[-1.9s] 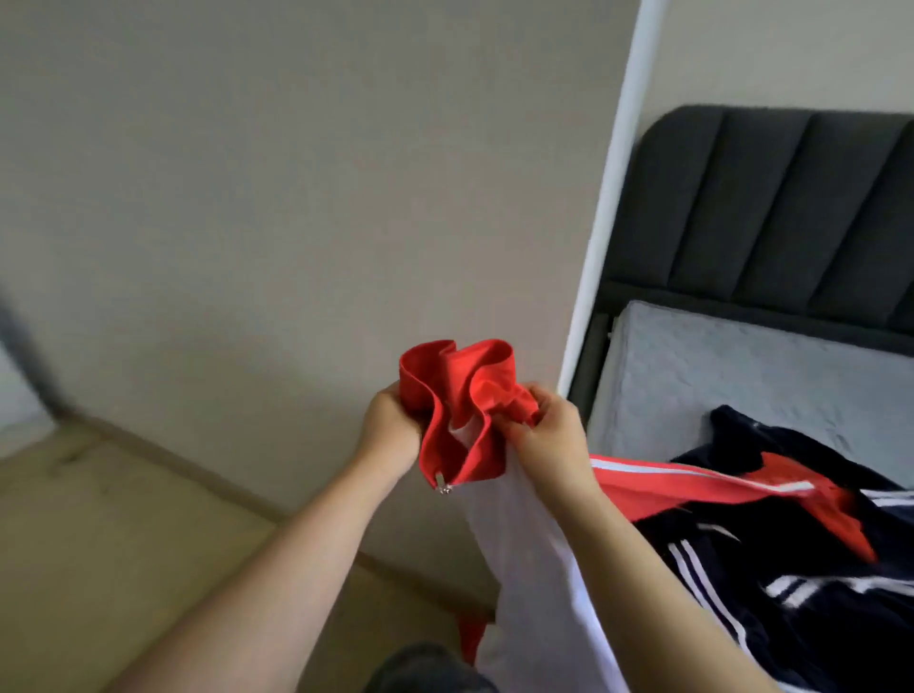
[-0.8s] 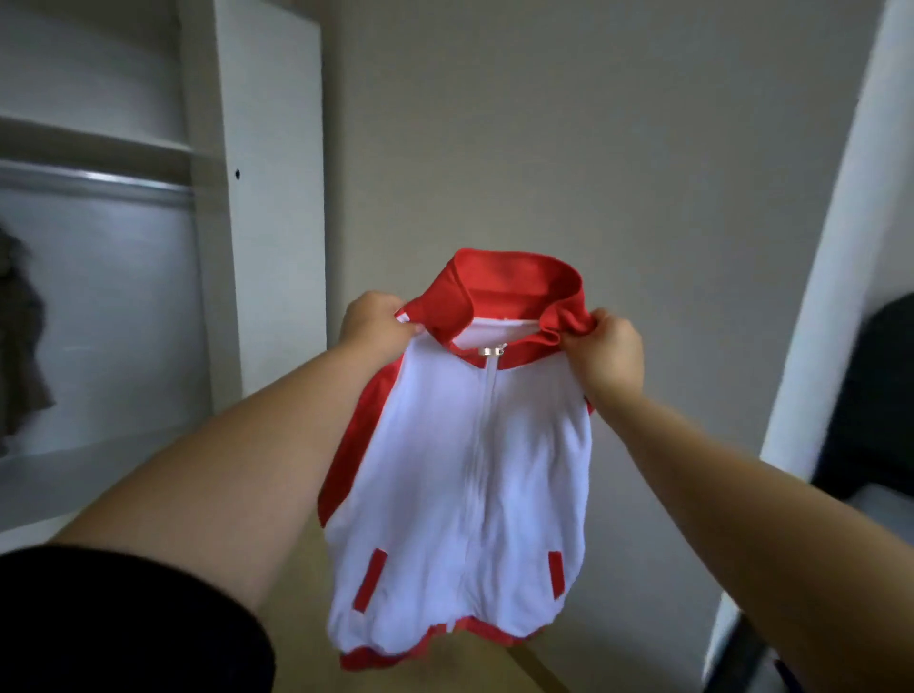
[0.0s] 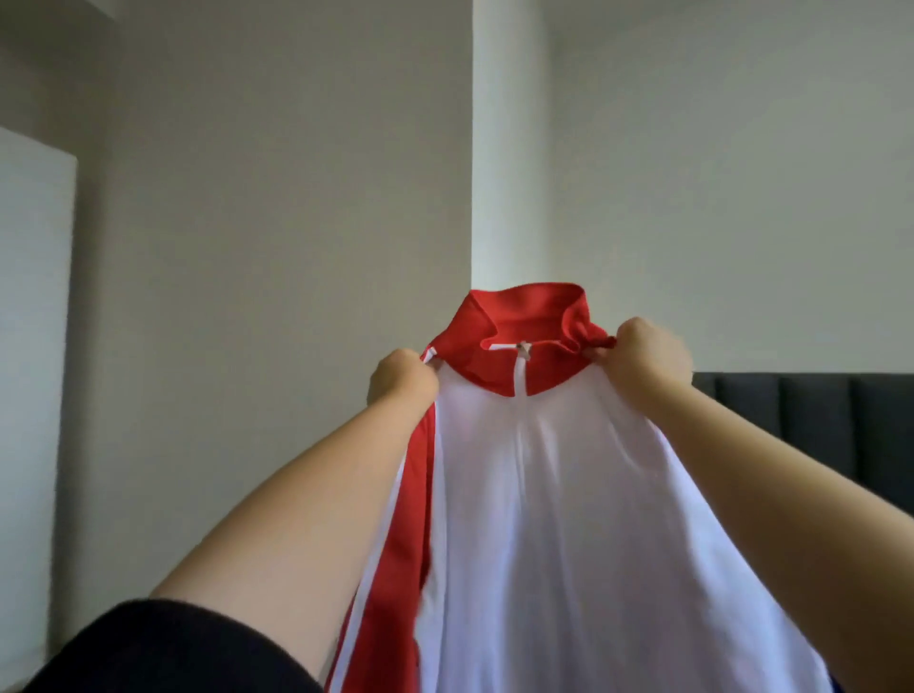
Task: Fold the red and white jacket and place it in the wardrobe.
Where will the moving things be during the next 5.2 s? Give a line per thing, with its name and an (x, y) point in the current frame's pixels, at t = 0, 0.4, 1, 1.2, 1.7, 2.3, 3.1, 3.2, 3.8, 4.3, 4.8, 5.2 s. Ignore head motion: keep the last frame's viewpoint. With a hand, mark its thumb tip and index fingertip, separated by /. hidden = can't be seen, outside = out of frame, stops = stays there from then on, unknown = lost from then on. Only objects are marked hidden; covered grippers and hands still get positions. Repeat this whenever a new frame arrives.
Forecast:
red and white jacket: (528, 550) outside (599, 680) outside outside outside outside outside outside outside outside outside
left hand: (431, 360)/(419, 371) (492, 558)/(485, 553) (552, 539)/(520, 503) (546, 671)/(530, 613) outside outside outside outside outside outside outside outside
right hand: (595, 346)/(622, 358) (645, 565)/(658, 578) (609, 537)/(625, 504) (595, 663)/(616, 627) outside outside outside outside outside outside outside outside

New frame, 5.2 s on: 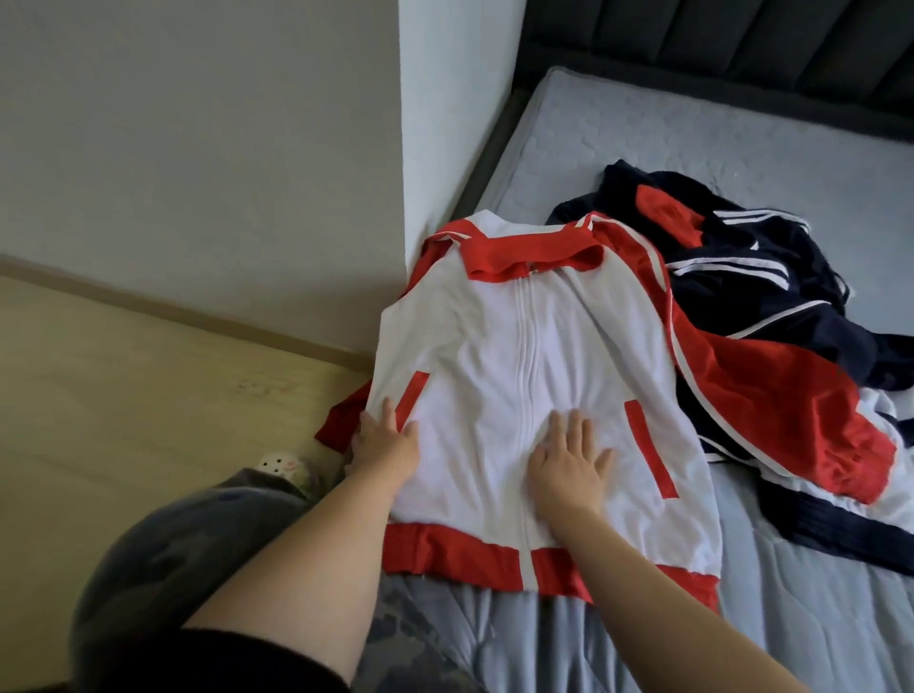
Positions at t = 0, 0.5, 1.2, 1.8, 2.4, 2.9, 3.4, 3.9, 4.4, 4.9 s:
red and white jacket: (526, 400) (527, 393) (528, 396) (531, 375) (527, 400) (524, 397) (514, 416) (507, 415) (524, 402) (524, 403)
left hand: (412, 420)/(385, 398) (356, 418)/(349, 409) (454, 341)/(463, 326) (477, 270)/(483, 267) (554, 352)/(557, 319) (517, 330)/(530, 343) (494, 368)/(508, 366) (451, 330)/(462, 333) (488, 383)/(495, 370) (497, 379)/(493, 374)
right hand: (548, 443)/(563, 409) (541, 446)/(559, 409) (546, 369)/(545, 343) (578, 266)/(576, 271) (669, 352)/(683, 352) (563, 337)/(552, 347) (571, 453)/(583, 477) (572, 321)/(535, 345) (630, 297)/(624, 299) (587, 336)/(564, 344)

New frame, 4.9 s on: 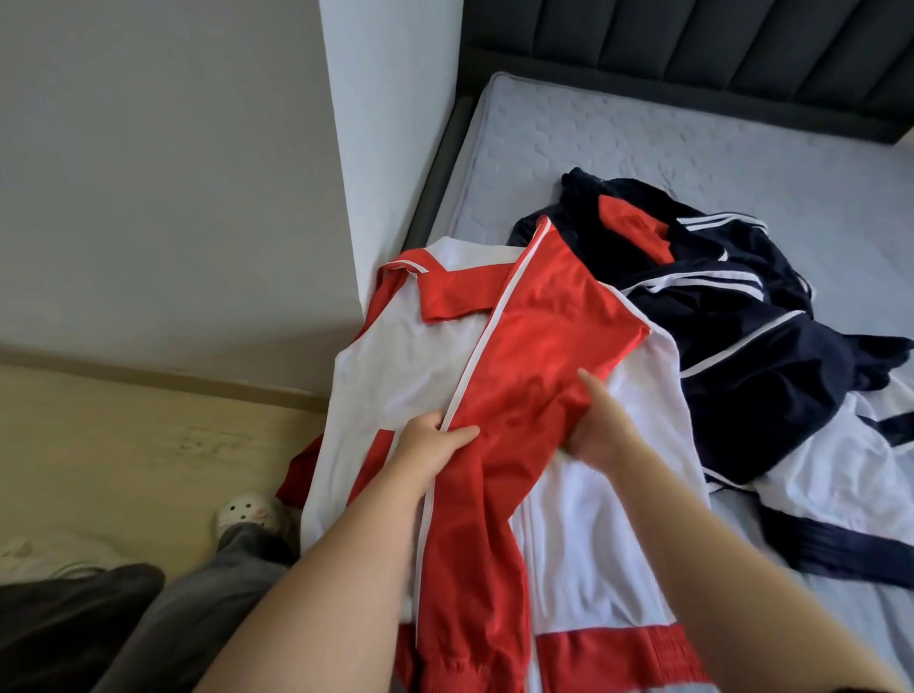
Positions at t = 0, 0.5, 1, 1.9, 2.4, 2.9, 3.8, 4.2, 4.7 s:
left hand: (476, 428)/(470, 422) (453, 478)/(448, 471) (400, 533)/(382, 505) (466, 508)/(529, 455) (452, 462)/(480, 453) (463, 451)/(445, 472) (443, 478)/(439, 467) (480, 501)/(481, 502) (493, 467)/(496, 471)
right hand: (567, 370)/(544, 381) (534, 452)/(524, 461) (529, 445)/(526, 469) unknown

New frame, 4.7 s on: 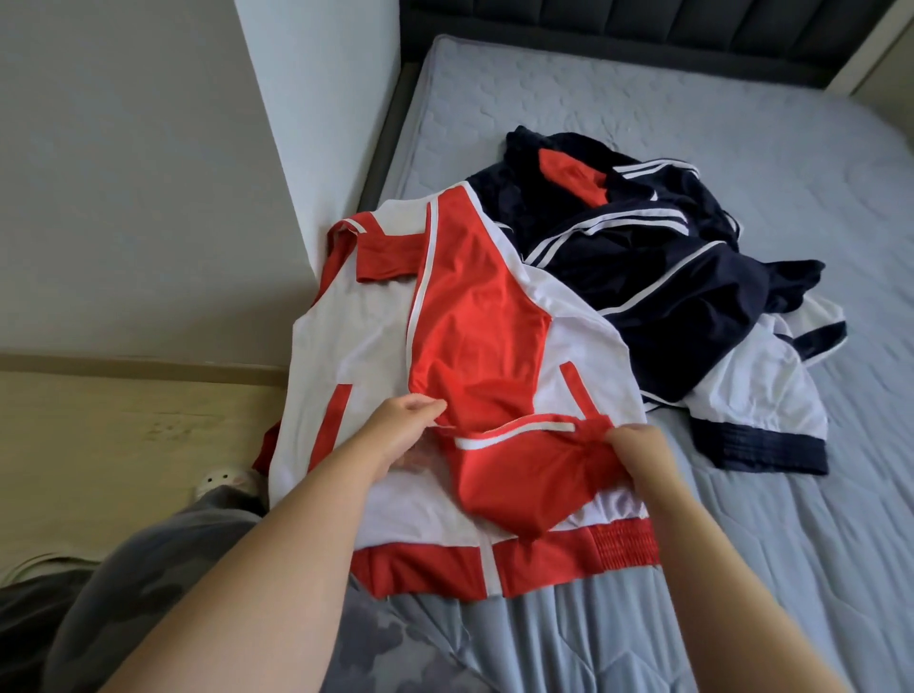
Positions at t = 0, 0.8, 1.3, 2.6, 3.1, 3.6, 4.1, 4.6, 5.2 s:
left hand: (446, 402)/(450, 407) (412, 378)/(391, 373) (447, 387)/(441, 377) (514, 423)/(511, 410) (477, 411)/(488, 402) (457, 408)/(448, 359) (363, 389)/(336, 363) (347, 377)/(323, 361) (309, 356)/(318, 381)
right hand: (605, 439)/(601, 447) (535, 388)/(535, 403) (547, 325)/(545, 334) (594, 433)/(590, 430) (575, 403)/(563, 395) (528, 415)/(537, 365) (468, 371)/(475, 331) (447, 344)/(461, 305) (374, 341)/(386, 304)

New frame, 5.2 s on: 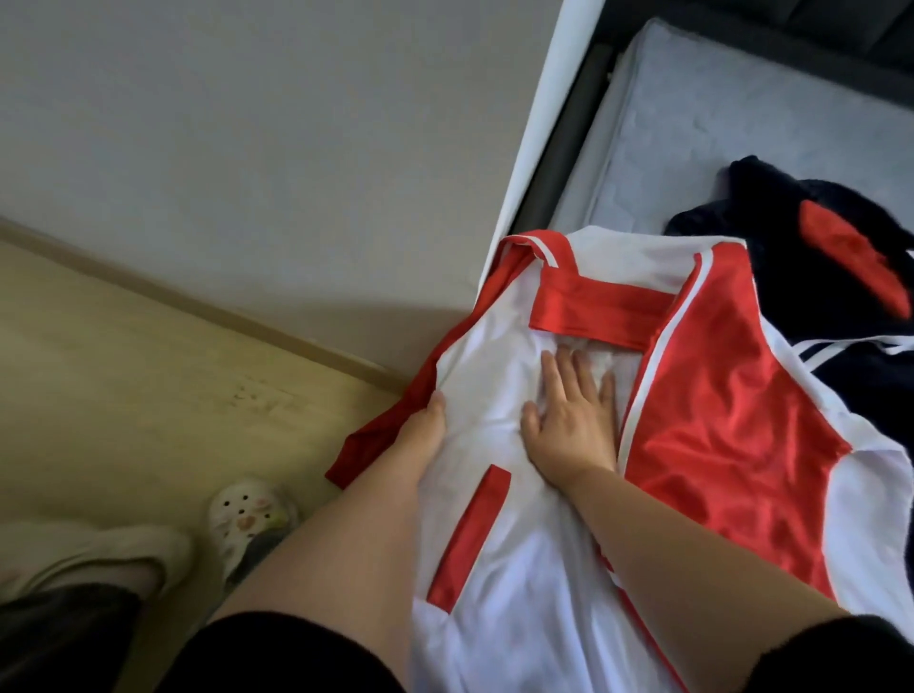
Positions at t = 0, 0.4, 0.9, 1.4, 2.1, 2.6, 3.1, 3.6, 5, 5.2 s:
red and white jacket: (614, 493) (619, 484) (615, 479) (616, 474) (617, 475) (618, 478) (640, 529) (668, 558) (732, 674) outside
left hand: (437, 389)/(432, 413) (441, 353)/(459, 359) (367, 327)/(372, 323) (415, 326)/(426, 346) (372, 316)/(378, 295) (323, 259)/(347, 250) (500, 463)/(550, 421) (496, 478)/(467, 448) outside outside/(832, 682)
right hand: (530, 404)/(550, 354) (530, 404)/(550, 356) (530, 403)/(549, 357) (531, 405)/(549, 360) (532, 404)/(548, 361) (530, 405)/(544, 362) (686, 375)/(659, 384) (683, 510)/(673, 515) outside (902, 644)/(900, 587)

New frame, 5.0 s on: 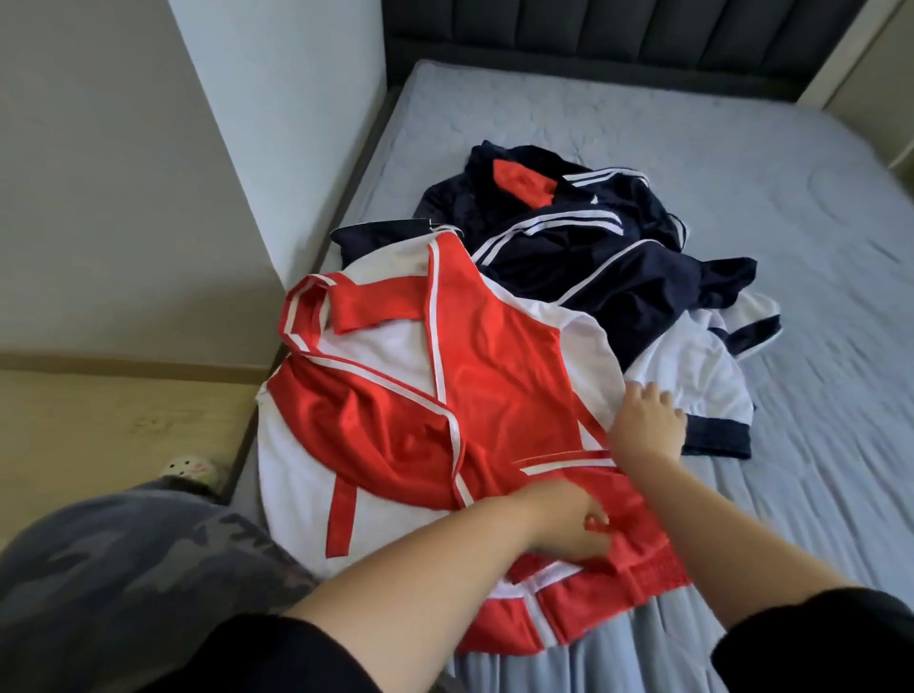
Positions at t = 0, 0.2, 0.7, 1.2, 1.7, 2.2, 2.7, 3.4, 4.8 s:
red and white jacket: (464, 443) (472, 443) (450, 415) (443, 385) (445, 400) (451, 421) (461, 423) (461, 422) (466, 417)
left hand: (605, 543)/(597, 527) (476, 413)/(489, 412) (305, 308)/(273, 295) (343, 282)/(357, 269) (360, 368)/(367, 335) (415, 439)/(419, 395) (425, 479)/(450, 422) (426, 500)/(433, 485) (421, 504)/(412, 485)
right hand: (631, 421)/(638, 396) (545, 388)/(546, 361) (438, 262)/(467, 247) (463, 231)/(482, 214) (409, 368)/(416, 384) (475, 461)/(480, 452) (483, 419)/(517, 425) (565, 450)/(580, 476) (470, 456)/(489, 455)

